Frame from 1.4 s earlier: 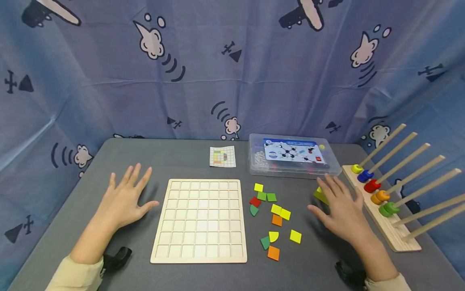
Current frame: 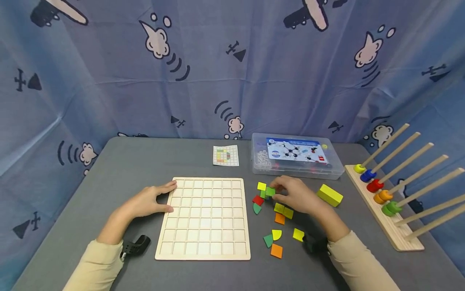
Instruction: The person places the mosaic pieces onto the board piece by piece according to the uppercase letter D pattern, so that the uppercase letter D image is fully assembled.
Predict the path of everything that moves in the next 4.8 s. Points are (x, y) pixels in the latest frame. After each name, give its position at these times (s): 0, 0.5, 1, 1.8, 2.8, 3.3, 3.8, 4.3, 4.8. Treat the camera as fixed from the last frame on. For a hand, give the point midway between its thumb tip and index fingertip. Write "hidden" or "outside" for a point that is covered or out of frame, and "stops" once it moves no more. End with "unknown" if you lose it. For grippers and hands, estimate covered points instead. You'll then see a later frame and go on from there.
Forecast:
light green square tile: (270, 192) (226, 189) (190, 188) (187, 191) stops
light green square tile: (264, 195) (264, 195) (264, 195) (264, 195) (264, 195) (264, 195) (265, 195) (257, 193) (222, 189)
right hand: (278, 193) (234, 190) (199, 188) (195, 193) (258, 187) (273, 194) (274, 196) (266, 194) (232, 189)

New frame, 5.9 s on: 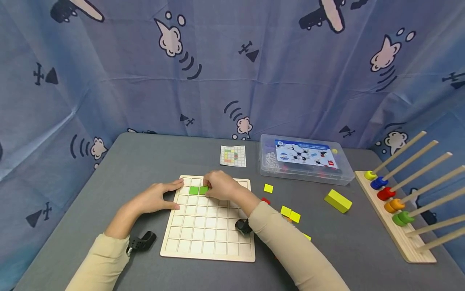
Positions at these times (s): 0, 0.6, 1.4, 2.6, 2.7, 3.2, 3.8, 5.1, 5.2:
yellow square tile: (268, 188) (268, 188) (269, 188) (240, 185) (235, 186) (215, 190) stops
right hand: (213, 191) (221, 185) (277, 186) (249, 186) (244, 186) (224, 191) (222, 193) (271, 211) (272, 212)

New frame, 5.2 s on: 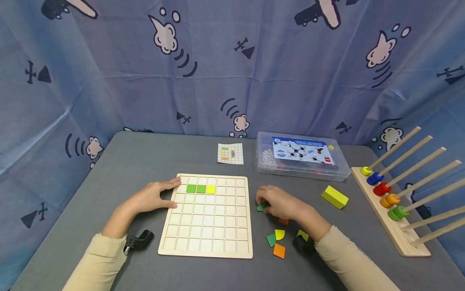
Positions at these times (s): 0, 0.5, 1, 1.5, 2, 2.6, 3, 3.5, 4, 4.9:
dark green quarter-circle tile: (261, 207) (258, 203) (246, 199) (226, 196) (218, 198) stops
red square tile: (263, 198) (263, 198) (263, 198) (263, 198) (263, 198) (263, 198) (263, 198) (263, 198) (266, 198) (249, 202)
right hand: (269, 209) (263, 204) (250, 200) (232, 194) (224, 198) (226, 198) (241, 190) (272, 192) (274, 195) (258, 203)

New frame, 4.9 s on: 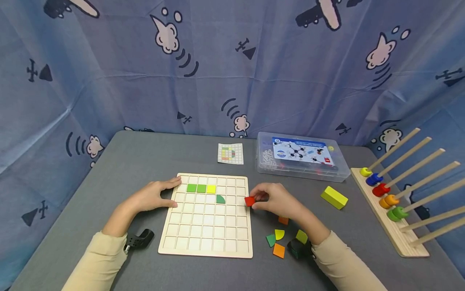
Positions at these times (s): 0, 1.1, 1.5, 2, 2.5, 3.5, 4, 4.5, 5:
red square tile: (250, 201) (220, 208) stops
right hand: (258, 202) (229, 210) (233, 208) (258, 207) (285, 210) (297, 208) (291, 216) (278, 233) (276, 242)

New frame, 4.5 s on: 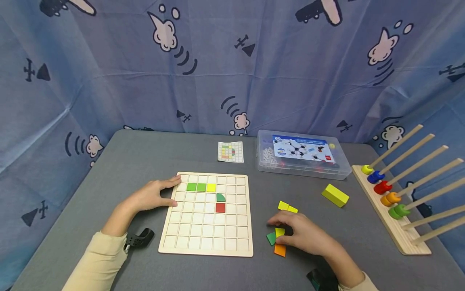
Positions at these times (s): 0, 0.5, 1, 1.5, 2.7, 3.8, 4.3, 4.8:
dark green quarter-circle tile: (271, 238) (271, 238) (269, 241) (259, 230) (220, 217) stops
right hand: (278, 232) (276, 241) (276, 239) (263, 227) (227, 216) (239, 216) (277, 225) (285, 237)

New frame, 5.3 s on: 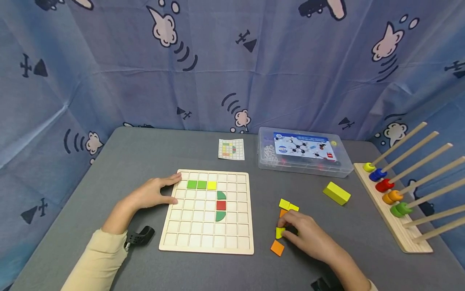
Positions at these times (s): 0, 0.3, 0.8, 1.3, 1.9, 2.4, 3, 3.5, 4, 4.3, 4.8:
yellow quarter-circle tile: (280, 233) (279, 235) (279, 234) (260, 230) (216, 228) (207, 227) stops
right hand: (286, 231) (286, 233) (285, 235) (267, 231) (225, 228) (217, 226) (218, 224) (249, 217) (291, 215) (291, 218) (289, 219)

